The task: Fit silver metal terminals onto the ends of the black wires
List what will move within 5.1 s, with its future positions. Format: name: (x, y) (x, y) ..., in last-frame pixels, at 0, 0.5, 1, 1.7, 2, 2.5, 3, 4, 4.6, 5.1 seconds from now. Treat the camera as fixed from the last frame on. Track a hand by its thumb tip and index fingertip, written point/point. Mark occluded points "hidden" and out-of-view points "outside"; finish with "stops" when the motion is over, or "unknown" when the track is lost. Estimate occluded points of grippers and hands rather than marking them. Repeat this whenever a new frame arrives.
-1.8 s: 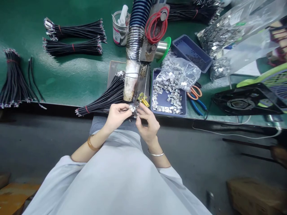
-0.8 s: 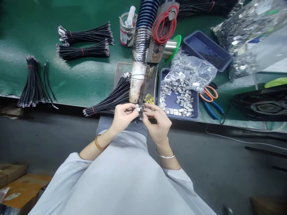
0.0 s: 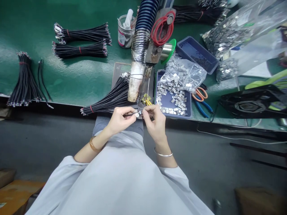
silver solder wire: (148, 91) (153, 91) (153, 90) (154, 90) (154, 90) (152, 90) (153, 89) hidden (155, 86) (147, 89)
silver metal terminal: (140, 112) (140, 110) (141, 108) (139, 109) (139, 108) (139, 107) (139, 108) hidden (137, 122) (137, 122)
silver metal terminal: hidden hidden hidden hidden hidden hidden hidden hidden (163, 105) (140, 111)
black wire: hidden hidden hidden hidden hidden hidden hidden (132, 107) (126, 112) (128, 112)
left hand: (138, 115)/(138, 118) (139, 112)/(140, 112) (138, 110)/(139, 112) (140, 110)/(134, 115) (138, 110)/(135, 112) (137, 108)/(137, 113) (136, 109)/(136, 113) (132, 108)/(132, 111) (137, 112)/(135, 116) (140, 113)/(135, 112)
right hand: (143, 110)/(144, 112) (142, 113)/(139, 114) (143, 109)/(141, 112) (141, 109)/(140, 113) (141, 110)/(139, 113) (141, 109)/(139, 112) (141, 111)/(141, 115) (172, 98)/(175, 101) (162, 104)/(164, 108) (142, 112)/(141, 116)

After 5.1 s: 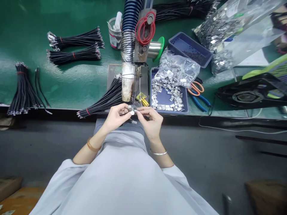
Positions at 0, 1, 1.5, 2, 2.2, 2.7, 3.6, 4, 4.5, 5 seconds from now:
silver solder wire: (140, 88) (138, 93) (140, 92) (144, 90) (143, 91) (140, 90) (140, 93) (140, 94) (147, 90) (142, 89)
left hand: (135, 113)/(131, 112) (134, 113)/(132, 114) (134, 112)/(132, 113) (135, 109)/(134, 111) (134, 110)/(134, 111) (132, 107)/(133, 110) (133, 111)/(133, 114) (132, 111)/(132, 112) (132, 108)/(134, 110) (132, 113)/(134, 113)
right hand: (137, 111)/(137, 115) (135, 111)/(133, 112) (140, 114)/(136, 113) (137, 113)/(136, 115) (136, 113)/(134, 116) (136, 109)/(134, 111) (137, 111)/(134, 113) (136, 110)/(136, 112) (135, 107)/(134, 110) (139, 107)/(142, 110)

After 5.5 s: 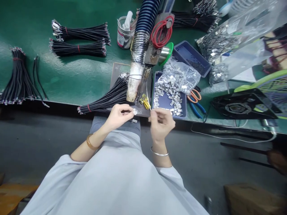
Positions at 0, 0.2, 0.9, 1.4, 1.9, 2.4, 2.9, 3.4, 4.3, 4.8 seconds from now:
silver solder wire: (148, 94) (149, 94) (144, 92) (148, 91) (163, 89) (159, 85) (159, 88) (145, 89) (145, 94) (148, 92)
silver metal terminal: (139, 112) (139, 110) (138, 107) (139, 109) (136, 118) hidden hidden hidden hidden hidden
silver metal terminal: hidden hidden hidden hidden hidden hidden (164, 103) (137, 110) (139, 111) (137, 108)
left hand: (136, 113)/(136, 116) (137, 111)/(135, 115) (136, 108)/(136, 109) (136, 110)/(136, 112) (130, 112)/(130, 114) (129, 108)/(132, 109) (133, 110)/(133, 112) (135, 112)/(135, 114) (139, 116)/(134, 114) (139, 110)/(137, 111)
right hand: (152, 110)/(152, 111) (155, 109)/(157, 108) (139, 109)/(138, 111) (142, 112)/(141, 116) (173, 105)/(174, 107) (165, 102)/(168, 102) (164, 103)/(165, 108) (137, 112)/(136, 113) (142, 114)/(139, 116) (139, 114)/(138, 117)

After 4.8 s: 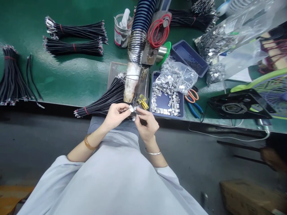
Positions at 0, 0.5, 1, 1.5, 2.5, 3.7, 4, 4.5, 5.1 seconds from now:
black wire: (123, 110) (124, 109) (124, 111) (124, 111) (124, 111) (125, 117) (123, 115) (123, 114) (124, 110)
left hand: (136, 111)/(134, 112) (135, 108)/(133, 111) (133, 111)/(134, 112) (135, 112)/(135, 113) (135, 112)/(135, 113) (132, 115)/(135, 116) (134, 115)/(132, 118) (134, 115)/(132, 119) (135, 109)/(135, 111)
right hand: (136, 115)/(135, 118) (136, 112)/(134, 117) (138, 111)/(137, 113) (138, 112)/(137, 115) (137, 111)/(136, 113) (140, 108)/(142, 111) (140, 113)/(137, 115) (150, 112)/(147, 112) (137, 111)/(135, 113)

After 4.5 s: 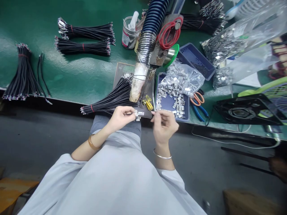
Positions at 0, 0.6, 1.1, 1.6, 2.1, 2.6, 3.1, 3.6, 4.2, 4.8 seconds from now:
silver solder wire: (153, 96) (153, 92) (153, 91) (170, 98) (167, 91) (163, 95) (160, 91) (149, 94) (156, 94) (153, 95)
silver metal terminal: (141, 113) (140, 108) (140, 107) (141, 113) hidden hidden hidden hidden hidden hidden
silver metal terminal: hidden hidden hidden hidden hidden (170, 107) (167, 104) (139, 110) (139, 112) (144, 109)
black wire: hidden hidden hidden hidden (130, 106) (131, 109) (127, 112) stops
left hand: (139, 115)/(137, 119) (140, 109)/(140, 110) (139, 108)/(138, 111) (138, 114)/(137, 118) (133, 108)/(133, 109) (135, 110)/(135, 113) (137, 113)/(136, 114) (137, 112)/(135, 120) (136, 115)/(138, 118) (141, 113)/(136, 115)
right hand: (156, 112)/(153, 112) (142, 111)/(141, 113) (141, 112)/(139, 114) (178, 125)/(175, 124) (175, 104)/(177, 107) (170, 108)/(172, 109) (164, 106)/(167, 110) (139, 112)/(138, 113) (141, 114)/(137, 115) (148, 113)/(144, 113)

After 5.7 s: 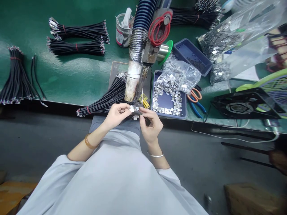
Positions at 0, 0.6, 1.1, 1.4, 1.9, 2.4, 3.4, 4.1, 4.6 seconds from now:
right hand: (140, 115)/(139, 116) (140, 112)/(139, 114) (139, 111)/(138, 115) (138, 110)/(136, 112) (138, 109)/(136, 111) (138, 111)/(137, 113) (139, 110)/(139, 113) (138, 109)/(138, 112) (138, 109)/(136, 111)

